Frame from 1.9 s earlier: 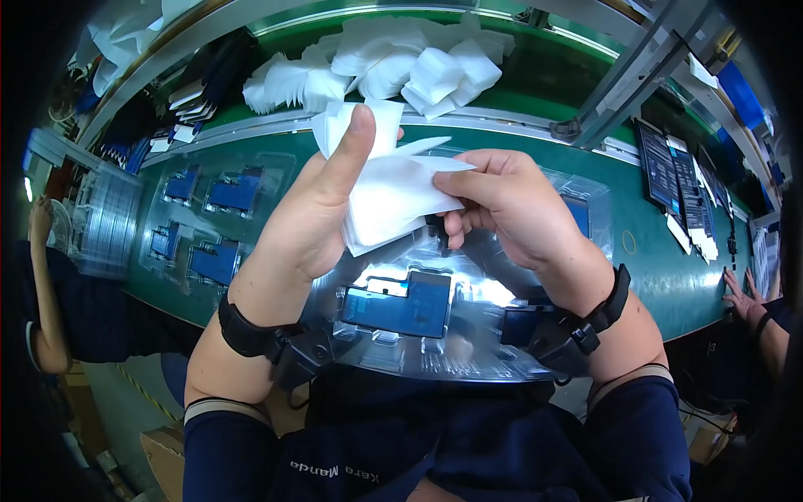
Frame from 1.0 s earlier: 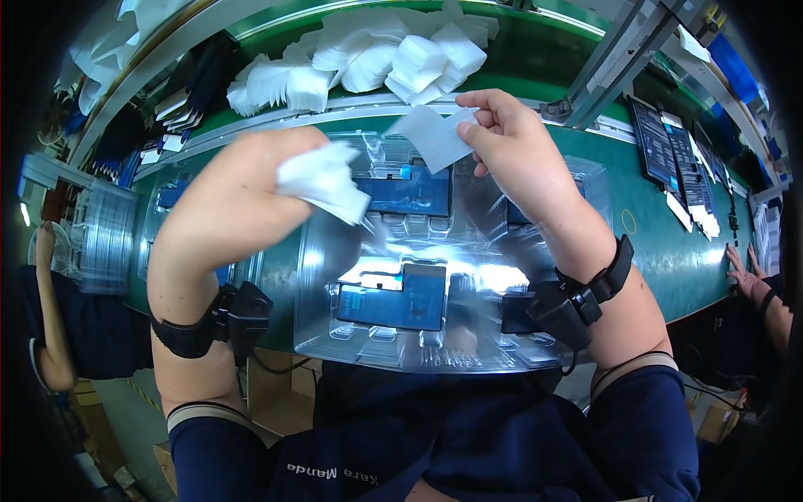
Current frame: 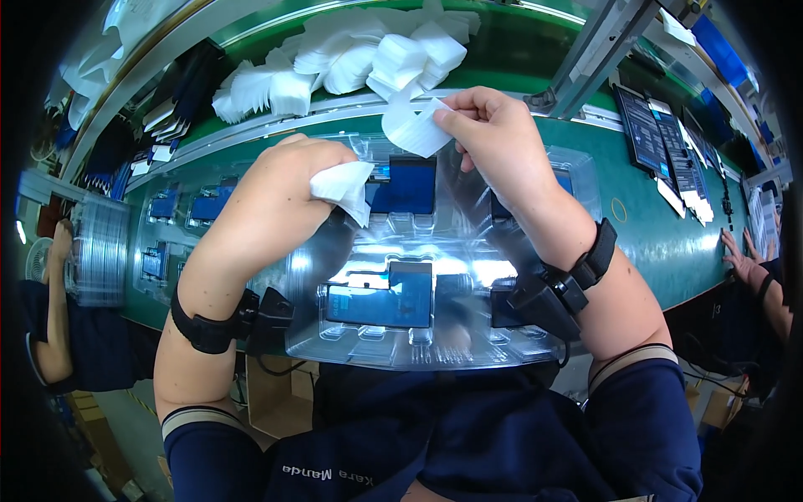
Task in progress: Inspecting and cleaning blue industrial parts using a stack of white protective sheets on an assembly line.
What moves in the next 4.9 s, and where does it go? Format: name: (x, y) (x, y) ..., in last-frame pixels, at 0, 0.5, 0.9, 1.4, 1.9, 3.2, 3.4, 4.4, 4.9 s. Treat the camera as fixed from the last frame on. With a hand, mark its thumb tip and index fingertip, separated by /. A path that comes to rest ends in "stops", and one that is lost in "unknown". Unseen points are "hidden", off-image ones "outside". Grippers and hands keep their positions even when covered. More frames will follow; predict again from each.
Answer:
stack of white protective sheets: (344, 188) (230, 164) (237, 162) (248, 162) (246, 163) (321, 165) (282, 156) (303, 226) (312, 217)
white L-shaped protective sheet: (414, 125) (387, 178) (384, 189) (386, 192) (383, 192) (383, 192) hidden hidden hidden
blue L-shaped battery: (401, 190) (328, 141) (332, 146) (340, 156) (340, 160) (395, 182) (387, 188) (372, 193) (372, 193)
left hand: (322, 198)/(349, 176) (254, 172)/(261, 127) (268, 163)/(272, 122) (282, 168)/(285, 130) (283, 167)/(285, 129) (342, 176)/(349, 156) (311, 169)/(317, 146) (312, 190)/(315, 162) (307, 166)/(327, 159)
right hand: (437, 111)/(441, 111) (413, 144)/(413, 142) (404, 157)/(405, 148) (411, 153)/(402, 132) (409, 152)/(403, 138) (428, 137)/(419, 107) (412, 180)/(400, 139) (389, 174)/(391, 166) (366, 214)/(377, 202)

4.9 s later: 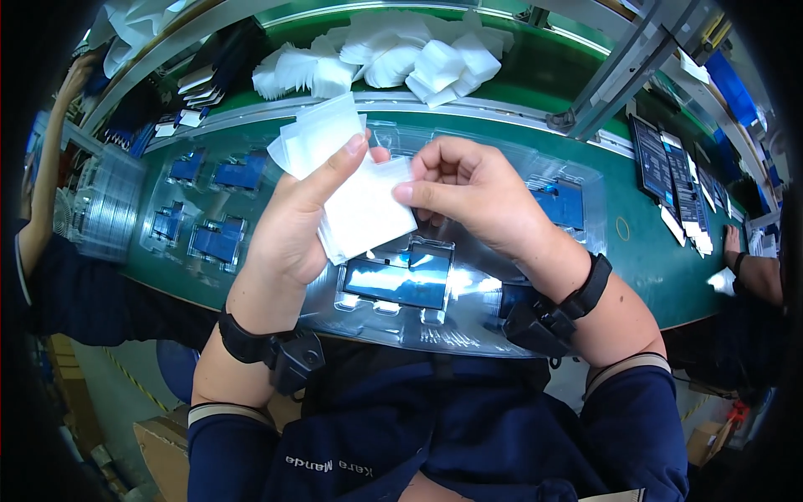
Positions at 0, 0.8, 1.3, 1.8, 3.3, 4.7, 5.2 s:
stack of white protective sheets: (349, 188) (322, 339) (363, 295) (344, 290) (336, 263) (357, 213) (349, 192)
white L-shaped protective sheet: (376, 201) (409, 226) (409, 218) (410, 230) hidden hidden hidden
white L-shaped protective sheet: hidden hidden hidden hidden hidden (390, 238) (407, 174)
left hand: (355, 139)/(370, 139) (315, 360)/(339, 314) (354, 313)/(375, 264) (327, 285)/(363, 258) (345, 280)/(369, 239) (390, 173)/(386, 150) (341, 139)/(369, 130)
right hand: (400, 193)/(409, 186) (441, 191)/(446, 191) (439, 187)/(444, 187) (439, 193)/(442, 191) (453, 189)/(446, 166) (404, 256)/(416, 216) (449, 154)/(433, 153)

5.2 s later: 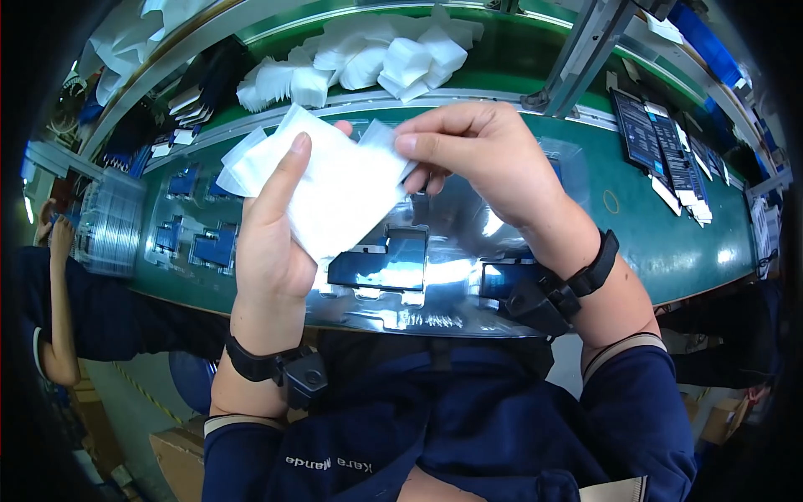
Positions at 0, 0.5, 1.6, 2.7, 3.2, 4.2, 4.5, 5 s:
stack of white protective sheets: (320, 186) (317, 219) (520, 322) (464, 293) (438, 258) (433, 243) (434, 249) (483, 274)
white L-shaped protective sheet: (370, 163) (438, 144) (554, 216) hidden (520, 277) (524, 274) (522, 274) hidden
blue L-shaped battery: (508, 280) (508, 280) (508, 280) (522, 265) (500, 235) (503, 220) (507, 226) (528, 272)
left hand: (305, 138)/(335, 128) (295, 161)/(303, 136) (492, 314)/(523, 282) (475, 272)/(501, 240) (453, 242)/(472, 205) (462, 222)/(470, 185) (465, 224)/(471, 184) (495, 259)/(509, 241)
right hand: (405, 139)/(395, 142) (517, 125)/(503, 124) (588, 201)/(579, 197) (566, 242)/(563, 234) (557, 251)/(553, 235) (559, 242)/(559, 234) (552, 246)/(554, 236) (592, 233)/(594, 224)

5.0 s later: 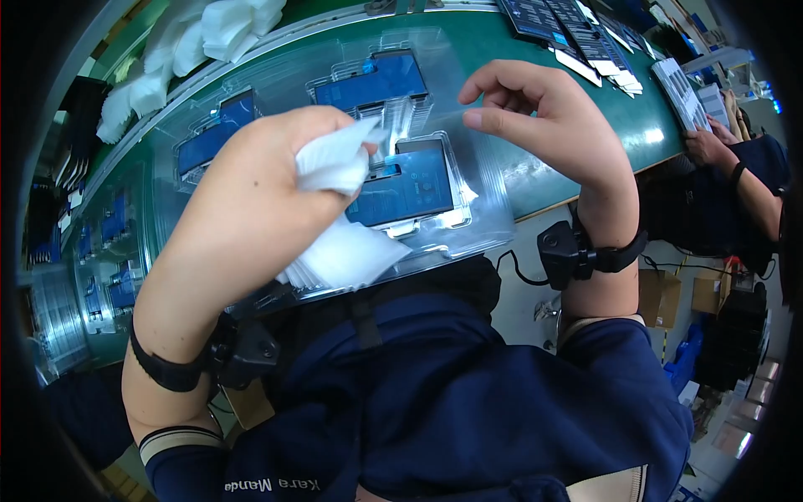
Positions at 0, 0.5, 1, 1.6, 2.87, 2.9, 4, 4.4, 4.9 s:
stack of white protective sheets: (336, 213) (288, 118) (264, 98) (160, 125) (356, 126) (360, 129) (240, 61) (229, 63) (282, 69)
white L-shaped protective sheet: hidden hidden (288, 73) (236, 138) (418, 6) (418, 7) (383, 71) (376, 73) (384, 85)
blue L-shaped battery: (374, 84) (374, 84) (374, 84) (374, 84) (374, 84) (374, 84) (340, 32) (323, 34) (367, 49)
left hand: (344, 190)/(357, 162) (293, 12)/(291, 22) (266, 11)/(281, 28) (144, 55)/(170, 56) (312, 117)/(351, 91) (312, 119)/(353, 92) (279, 59)/(285, 22) (264, 53)/(269, 24) (326, 37)/(332, 14)
right hand: (474, 118)/(477, 107) (366, 61)/(391, 82) (338, 71)/(358, 79) (358, 106)/(358, 118) (440, 6)/(443, 7) (437, 5)/(440, 7) (403, 65)/(393, 46) (399, 64)/(379, 39) (437, 49)/(421, 1)

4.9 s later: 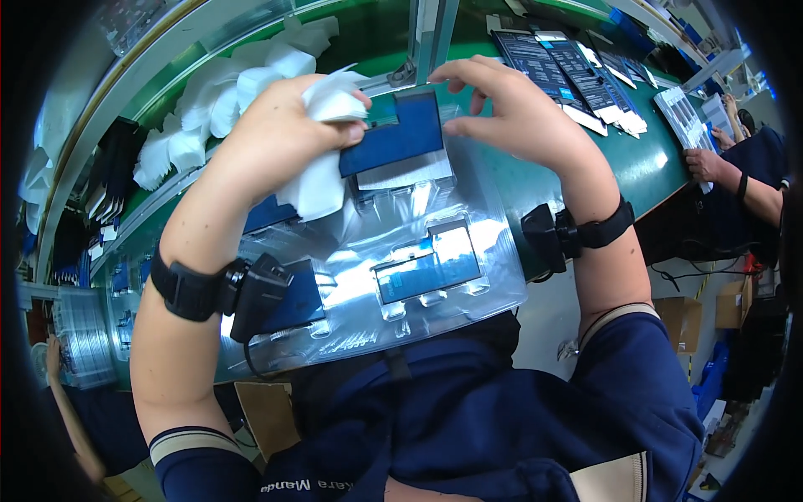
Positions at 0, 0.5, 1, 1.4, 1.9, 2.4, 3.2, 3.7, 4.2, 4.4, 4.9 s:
stack of white protective sheets: (322, 153) (343, 167) (272, 145) (144, 282) (131, 404) (125, 353) (118, 413) (174, 401) (182, 410) (177, 409) (174, 408)
blue L-shaped battery: (397, 138) (406, 158) (395, 171) (393, 170) (393, 170) (393, 170) (393, 170) (393, 170) (393, 170) (389, 169) (391, 124)
clear plastic tray of blue batteries: (129, 304) (129, 304) (129, 304) (129, 304) (129, 304) (129, 304) (125, 315) (229, 320) (247, 320) stops
left hand: (359, 126)/(362, 100) (367, 155)/(375, 134) (302, 110)/(303, 93) (152, 253)/(147, 226) (102, 383)/(111, 380) (118, 335)/(120, 333) (103, 401)/(101, 389) (169, 382)/(160, 369) (182, 399)/(171, 385) (180, 401)/(166, 380) (175, 399)/(161, 380)
right hand: (456, 128)/(439, 81) (461, 126)/(456, 110) (463, 174)/(426, 165) (454, 158)/(431, 138) (124, 168)/(143, 228) (152, 323)/(180, 304) (174, 335)/(185, 292) (398, 226)/(397, 192) (454, 169)/(423, 138) (456, 170)/(418, 148) (447, 122)/(427, 110)

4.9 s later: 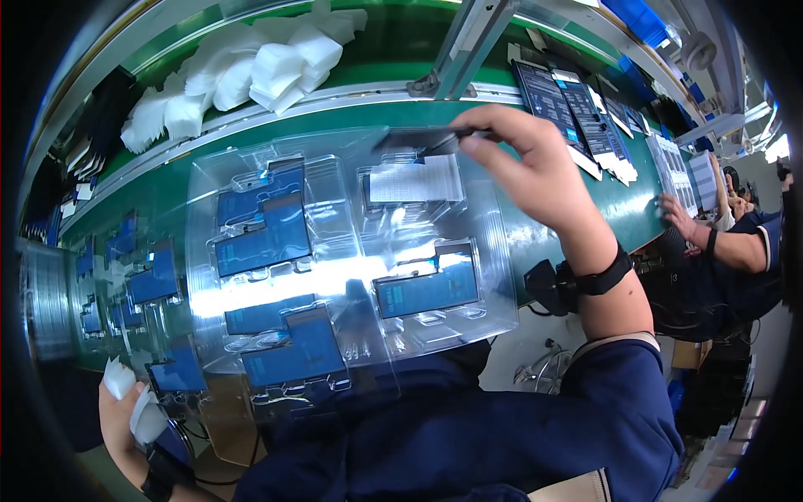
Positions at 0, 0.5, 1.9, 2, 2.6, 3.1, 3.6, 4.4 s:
blue L-shaped battery: (427, 138) (412, 158) (394, 167) (390, 173) (434, 115) (443, 120) (437, 168) hidden
clear plastic tray of blue batteries: (220, 307) (228, 304) (231, 299) (231, 299) (231, 297) (233, 295) stops
right hand: (473, 146)/(456, 130) (431, 149)/(429, 160) (416, 156)/(410, 162) (409, 160)/(407, 166) (463, 102)/(443, 118) (477, 100)/(458, 119) (466, 159)/(463, 159) (462, 163)/(441, 140)

